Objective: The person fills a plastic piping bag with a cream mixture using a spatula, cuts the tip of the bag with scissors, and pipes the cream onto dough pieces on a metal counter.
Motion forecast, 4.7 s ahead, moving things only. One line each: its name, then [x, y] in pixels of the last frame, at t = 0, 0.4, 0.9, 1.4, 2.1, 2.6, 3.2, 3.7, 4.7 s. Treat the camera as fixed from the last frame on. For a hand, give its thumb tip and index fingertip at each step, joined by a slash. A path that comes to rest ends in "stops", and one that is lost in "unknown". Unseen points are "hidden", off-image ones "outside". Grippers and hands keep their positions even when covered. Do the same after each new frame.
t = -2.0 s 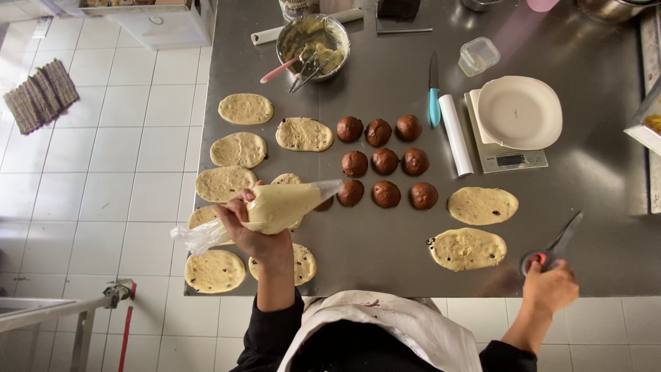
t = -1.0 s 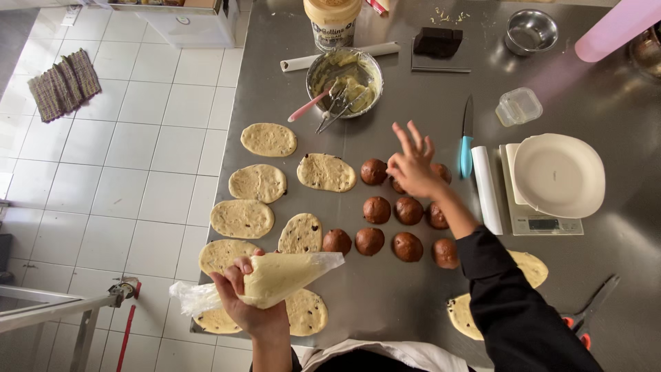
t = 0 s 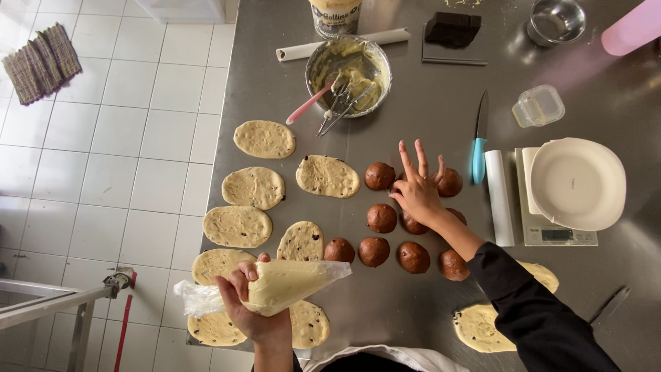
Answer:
plastic piping bag of cream: [277, 285] [270, 294] [351, 276] [348, 281] [223, 82] [217, 72] [259, 88] [265, 92] [260, 93]
left hand: [214, 282]/[246, 300] [208, 297]/[244, 312] [361, 281]/[364, 277] [346, 334]/[355, 350] [218, 63]/[220, 94] [212, 58]/[214, 90] [235, 87]/[258, 97] [225, 82]/[248, 113] [217, 84]/[245, 117]
right hand: [389, 197]/[400, 195] [496, 59]/[500, 63] [361, 319]/[340, 260] [348, 288]/[345, 258] [227, 102]/[241, 104] [216, 116]/[234, 91] [252, 113]/[273, 83] [267, 114]/[286, 89] [264, 115]/[282, 93]

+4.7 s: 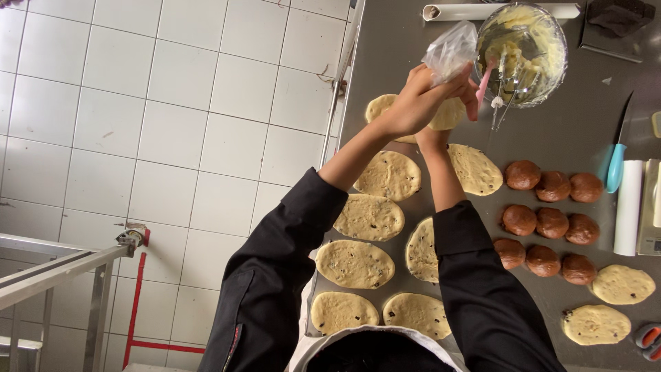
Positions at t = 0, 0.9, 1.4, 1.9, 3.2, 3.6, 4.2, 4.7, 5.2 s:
plastic piping bag of cream: [450, 77] [444, 74] [509, 65] [512, 128] [427, 112] [447, 118] [458, 112] [565, 121] [518, 105]
left hand: [466, 73]/[468, 112] [457, 68]/[463, 101] [539, 79]/[527, 123] [539, 161]/[514, 190] [445, 118]/[455, 147] [463, 126]/[469, 155] [478, 123]/[485, 153] [580, 143]/[580, 162] [545, 121]/[545, 146]
right hand: [408, 97]/[434, 73] [419, 82]/[446, 61] [440, 109]/[461, 77] [434, 139]/[454, 116] [391, 136]/[413, 117] [408, 137]/[426, 121] [414, 126]/[434, 109] [512, 131]/[534, 117] [465, 119]/[475, 106]

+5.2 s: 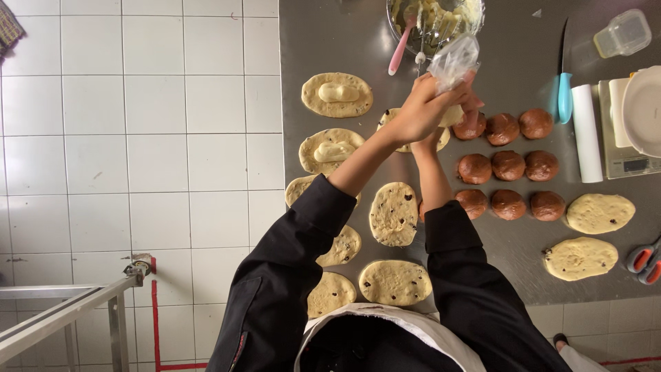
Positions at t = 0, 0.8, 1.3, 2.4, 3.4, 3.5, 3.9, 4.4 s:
plastic piping bag of cream: [452, 74] [452, 80] [504, 96] [344, 129] [336, 125] [352, 127] [477, 159] [444, 141]
left hand: [464, 83]/[472, 107] [464, 89]/[464, 119] [517, 118]/[508, 131] [359, 137]/[347, 168] [349, 136]/[340, 169] [365, 140]/[355, 171] [490, 187]/[454, 215] [465, 156]/[442, 181]
right hand: [416, 98]/[422, 84] [411, 101]/[425, 83] [433, 128]/[464, 96] [346, 145]/[349, 147] [344, 147]/[346, 148] [358, 145]/[359, 139] [447, 167]/[459, 145] [426, 162]/[436, 148]

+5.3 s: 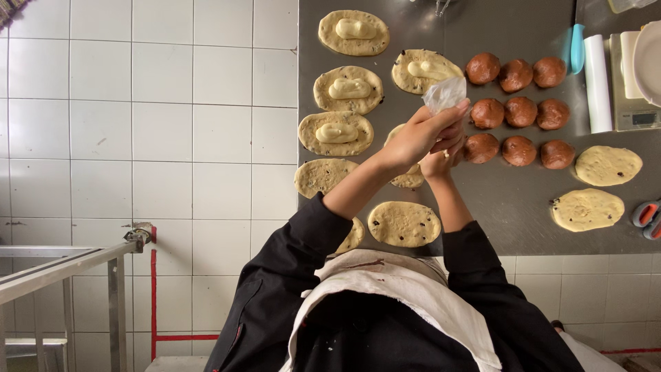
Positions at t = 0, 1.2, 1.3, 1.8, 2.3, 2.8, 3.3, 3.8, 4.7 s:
plastic piping bag of cream: [445, 99] [309, 165] [320, 136] [363, 120] [353, 121] [336, 122] [337, 122] [437, 185] [402, 254]
left hand: [465, 102]/[441, 134] [298, 132]/[295, 157] [326, 131]/[326, 148] [374, 123]/[362, 160] [360, 119]/[355, 150] [342, 121]/[341, 145] [340, 119]/[341, 146] [443, 251]/[447, 233] [408, 330]/[397, 323]
right hand: [425, 127]/[440, 113] [365, 186]/[355, 185] [359, 170]/[356, 166] [362, 129]/[361, 133] [354, 138]/[351, 134] [354, 137]/[348, 154] [357, 131]/[348, 147] [427, 131]/[405, 153] [417, 224]/[385, 231]

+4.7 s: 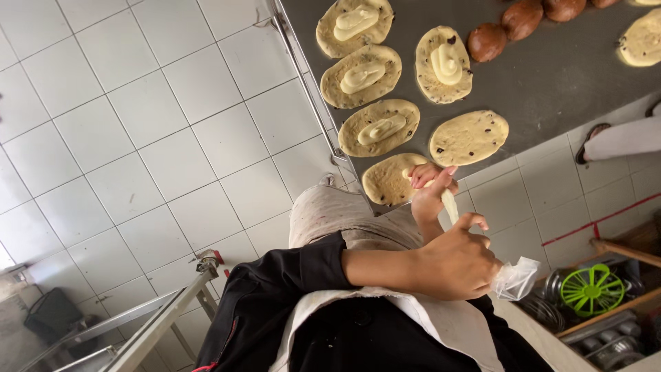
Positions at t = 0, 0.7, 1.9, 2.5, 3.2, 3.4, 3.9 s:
plastic piping bag of cream: [450, 207] [445, 208] [580, 172] [504, 99] [519, 187] [513, 182] [513, 188]
left hand: [487, 281]/[472, 277] [475, 284]/[462, 278] [644, 81]/[555, 125] outside/[500, 44] [568, 255]/[534, 253] [560, 245]/[535, 243] [569, 256]/[536, 254]
right hand: [456, 171]/[422, 188] [445, 170]/[427, 187] [588, 167]/[539, 173] [513, 157]/[498, 139] [511, 134]/[493, 145] [505, 129]/[490, 137] [497, 127]/[489, 151]

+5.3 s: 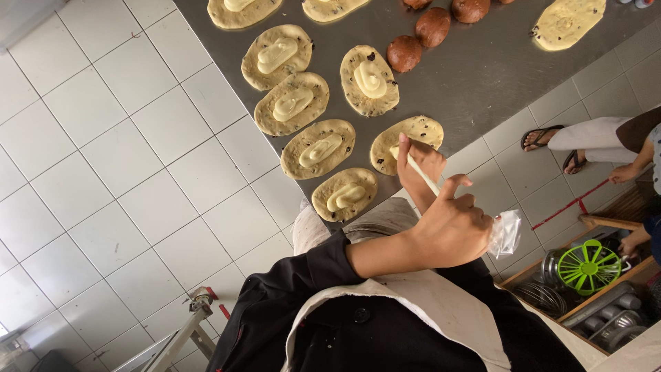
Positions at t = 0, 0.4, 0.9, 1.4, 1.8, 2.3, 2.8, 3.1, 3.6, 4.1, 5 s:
plastic piping bag of cream: [429, 184] [432, 183] [435, 179] [446, 182] [454, 185] [448, 175] [446, 175] [444, 178] [441, 181] [434, 191] [429, 190]
left hand: [486, 228]/[465, 235] [494, 225]/[467, 235] [483, 227]/[464, 232] [481, 193]/[468, 198] [487, 219]/[470, 216] [487, 225]/[465, 227] [491, 230]/[467, 232] [486, 231]/[464, 235] [494, 236]/[467, 237] [495, 239]/[463, 245] [486, 230]/[464, 232]
right hand: [405, 136]/[409, 160] [410, 134]/[410, 162] [424, 136]/[424, 151] [431, 168]/[439, 166] [443, 181]/[453, 167] [430, 147]/[431, 142] [429, 152]/[431, 145] [429, 158]/[427, 151] [420, 142]/[420, 137] [401, 148]/[405, 150] [408, 171]/[412, 162]

